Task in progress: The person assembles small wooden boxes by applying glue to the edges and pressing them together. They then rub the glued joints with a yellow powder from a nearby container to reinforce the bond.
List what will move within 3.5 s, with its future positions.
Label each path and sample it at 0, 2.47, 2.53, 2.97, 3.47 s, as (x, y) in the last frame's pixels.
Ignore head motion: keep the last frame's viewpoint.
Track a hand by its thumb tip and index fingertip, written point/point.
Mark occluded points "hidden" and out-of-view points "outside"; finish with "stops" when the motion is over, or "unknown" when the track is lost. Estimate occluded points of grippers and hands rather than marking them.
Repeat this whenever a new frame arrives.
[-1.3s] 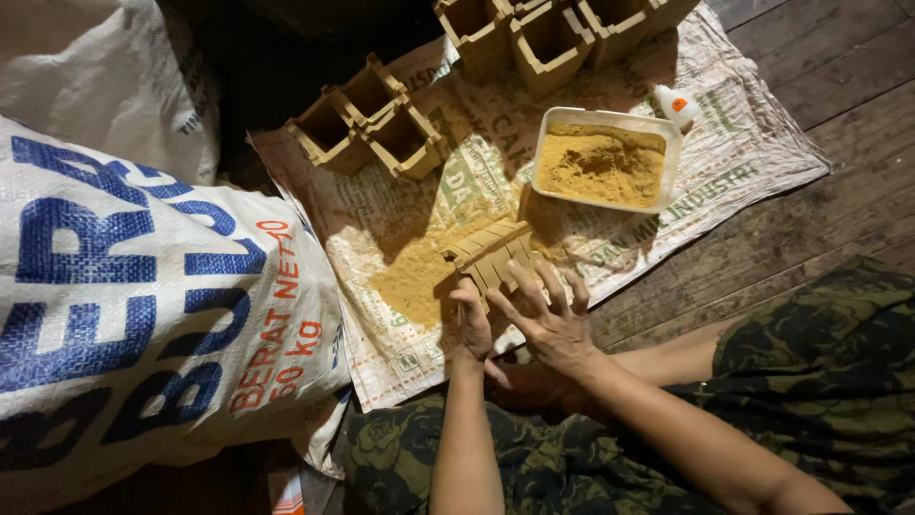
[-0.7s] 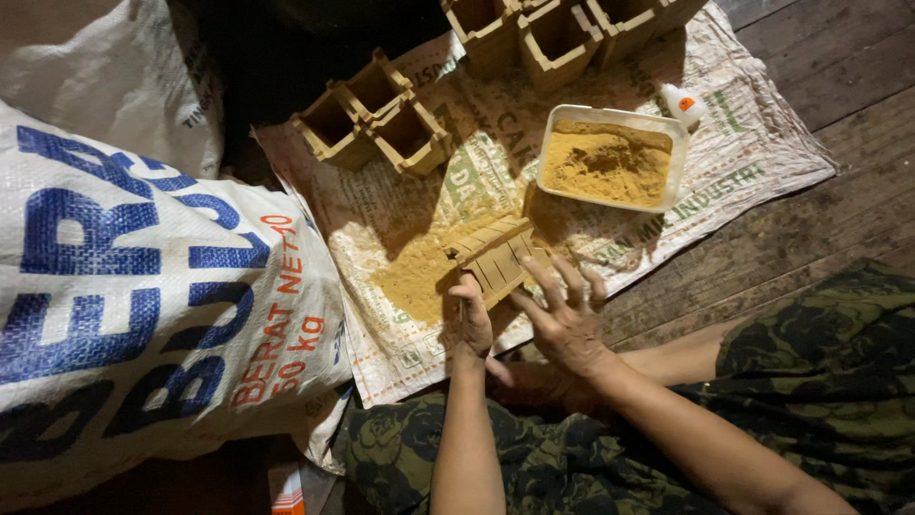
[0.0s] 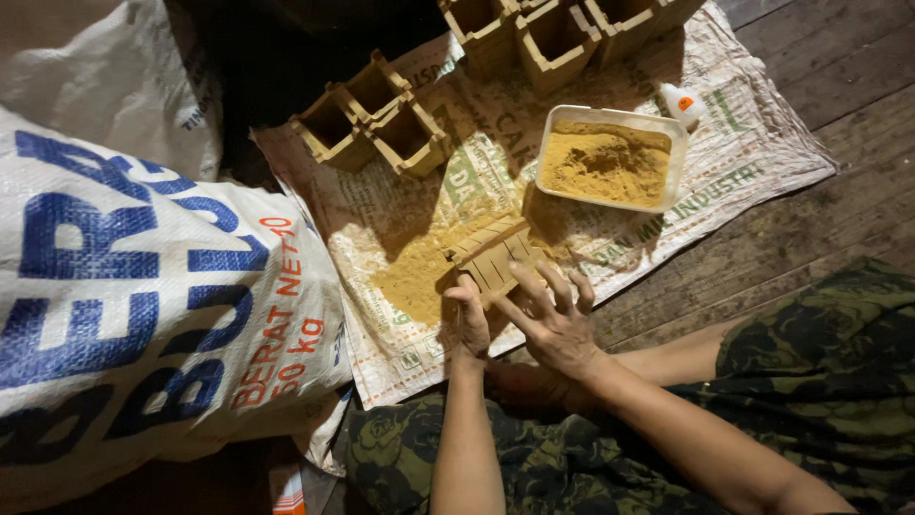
left hand: (447, 292)/(435, 280) (457, 296)/(454, 274) (459, 297)/(451, 277) stops
right hand: (529, 302)/(493, 294) (537, 272)/(539, 261) (535, 270)/(538, 258) (536, 269)/(535, 247) (547, 242)/(548, 235)

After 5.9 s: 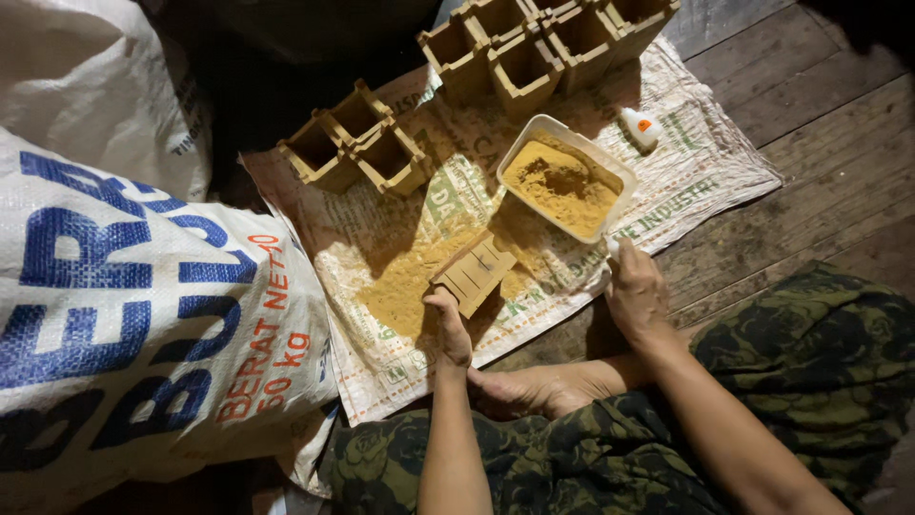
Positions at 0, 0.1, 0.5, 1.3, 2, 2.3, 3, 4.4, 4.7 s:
small white glue bottle: (613, 250) (604, 253) (596, 269) (489, 320) (483, 323) (484, 325) (490, 315) (515, 292) (524, 287)
left hand: (438, 309)/(436, 287) (449, 306)/(448, 290) (451, 303)/(453, 287) (435, 303)/(428, 284) (450, 302)/(444, 279) (441, 306)/(436, 284) (446, 302)/(455, 283) (437, 301)/(458, 289) (432, 297)/(461, 281)
right hand: (609, 268)/(618, 246) (606, 267)/(614, 248) (595, 283)/(598, 267) (506, 324)/(495, 313) (496, 326)/(487, 318) (499, 327)/(487, 319) (504, 321)/(495, 312) (532, 296)/(527, 290) (534, 290)/(531, 286)

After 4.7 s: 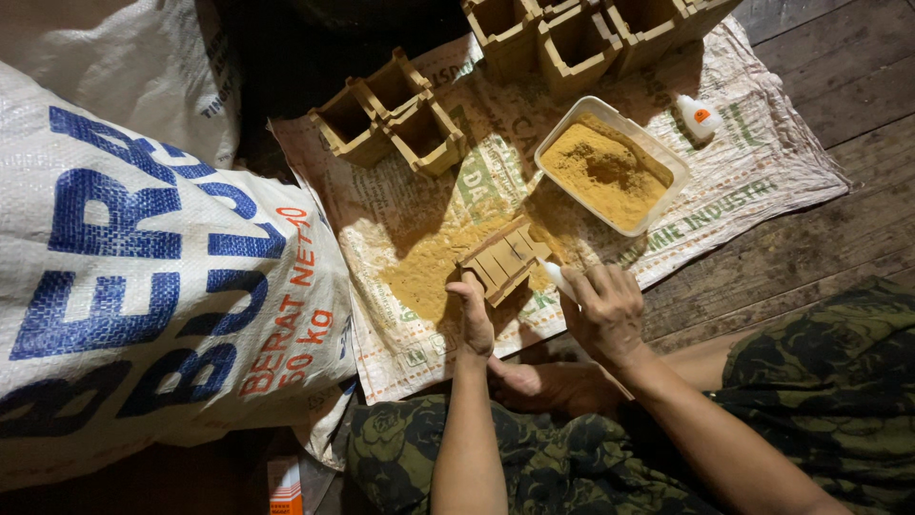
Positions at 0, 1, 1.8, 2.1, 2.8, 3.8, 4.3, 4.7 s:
small grooved wooden box: (502, 259) (479, 250) (492, 259) (506, 257) (490, 265) stops
small white glue bottle: (562, 279) (706, 230) (682, 210) (674, 212) stops
left hand: (459, 280)/(489, 265) (483, 288)/(471, 254) (512, 305)/(500, 309) (513, 311)/(506, 311) (469, 277)/(472, 297) (474, 286)/(484, 290) (487, 291)/(491, 296) (468, 292)/(482, 304)
right hand: (570, 282)/(568, 277) (684, 228)/(709, 226) (679, 238)/(692, 203) (598, 260)/(584, 253) (605, 202)/(605, 196) (550, 277)/(552, 257) (549, 280)/(556, 257) (546, 288)/(553, 246)

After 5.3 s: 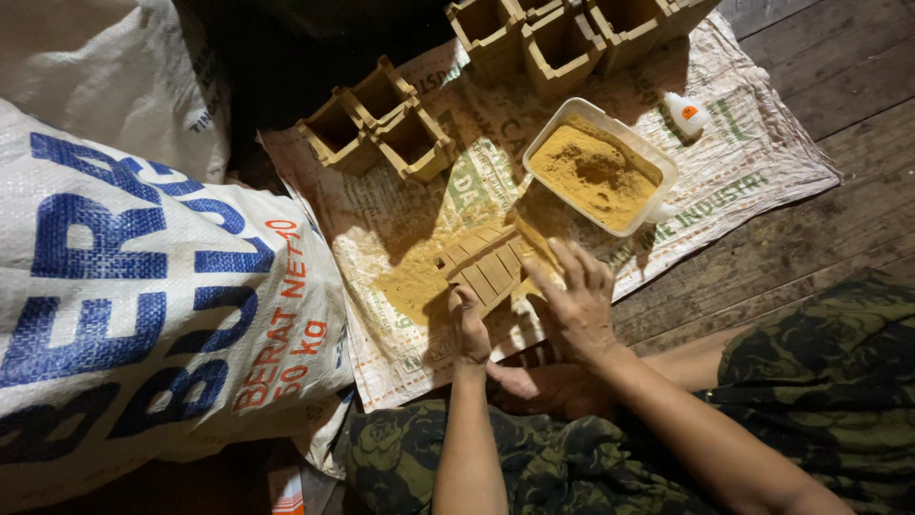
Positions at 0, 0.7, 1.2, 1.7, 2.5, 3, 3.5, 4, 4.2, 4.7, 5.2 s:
small grooved wooden box: (485, 266) (493, 265) (495, 265) (502, 255) stops
left hand: (464, 286)/(479, 294) (469, 289)/(479, 300) (460, 290)/(480, 295) (466, 291)/(452, 295) (483, 278)/(484, 274) (486, 285)/(491, 278) (475, 283)/(492, 288) (477, 285)/(494, 279) (477, 285)/(495, 281) (481, 285)/(488, 267) (453, 285)/(449, 288)
right hand: (538, 289)/(531, 266) (605, 201)/(607, 208) (523, 272)/(523, 276) (547, 284)/(528, 272) (535, 290)/(510, 277) (531, 292)/(510, 280) (605, 204)/(605, 204) (566, 234)/(572, 247) (512, 285)/(515, 288) (518, 293)/(503, 284) (573, 222)/(564, 237)

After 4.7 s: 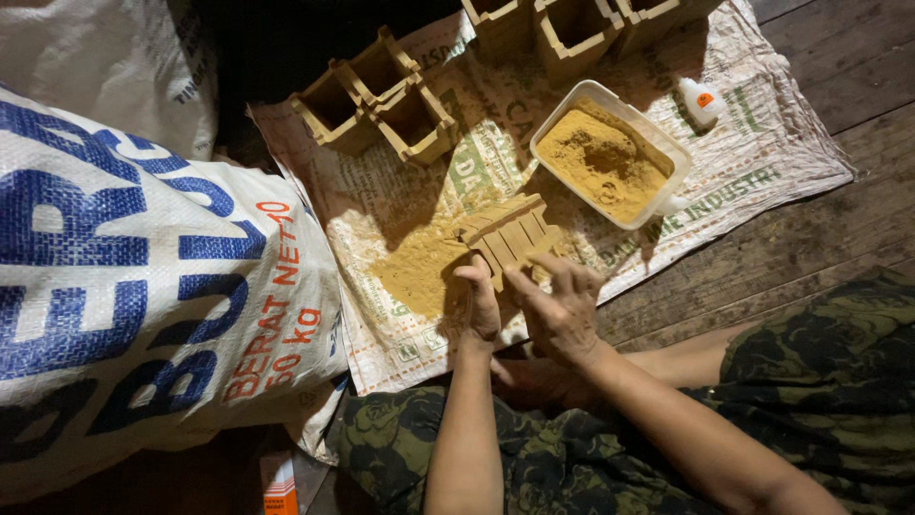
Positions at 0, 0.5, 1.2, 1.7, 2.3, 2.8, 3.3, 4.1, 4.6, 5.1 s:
left hand: (481, 273)/(489, 255) (452, 272)/(447, 275) (465, 271)/(479, 251) (460, 277)/(477, 257) (453, 272)/(471, 259) (449, 272)/(476, 264) (467, 269)/(478, 254) (464, 270)/(476, 255) (469, 272)/(472, 256) (471, 272)/(474, 254)
right hand: (522, 285)/(507, 275) (583, 212)/(573, 228) (589, 219)/(593, 223) (546, 262)/(555, 235) (551, 248)/(545, 227) (519, 294)/(517, 274) (513, 301)/(513, 269) (505, 314)/(501, 288) (497, 315)/(492, 287) (671, 247)/(712, 225)

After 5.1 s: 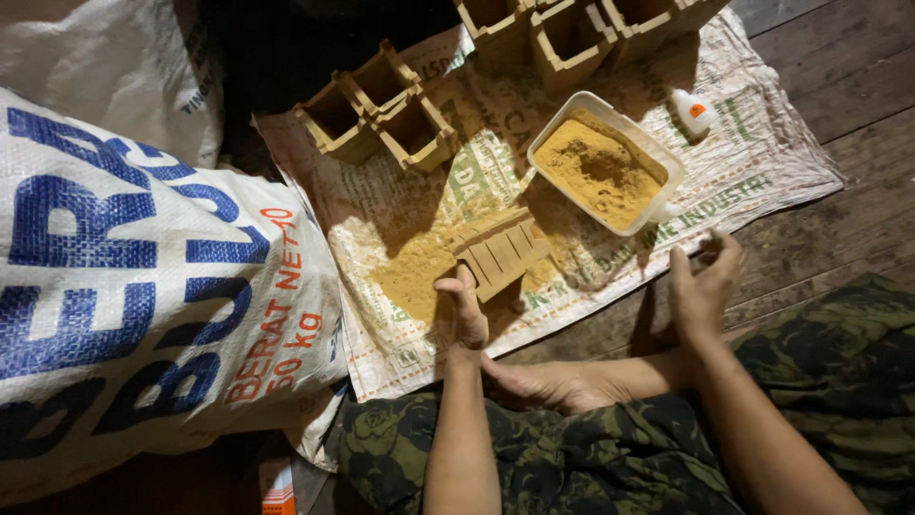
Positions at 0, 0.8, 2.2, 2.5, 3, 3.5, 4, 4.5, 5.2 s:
small white glue bottle: (668, 212) (724, 211) (523, 314) (521, 315) (521, 314) (526, 310) (536, 302) (549, 295) (568, 283)
left hand: (472, 279)/(475, 261) (443, 293)/(463, 265) (455, 282)/(471, 259) (456, 282)/(472, 262) (478, 285)/(475, 263) (477, 273)/(483, 253) stops
right hand: (670, 253)/(709, 232) (702, 202)/(717, 191) (533, 316)/(524, 308) (532, 318)/(522, 309) (530, 318)/(520, 311) (536, 314)/(529, 308) (545, 307)/(539, 300) (557, 297)/(554, 294) (572, 287)/(572, 281)

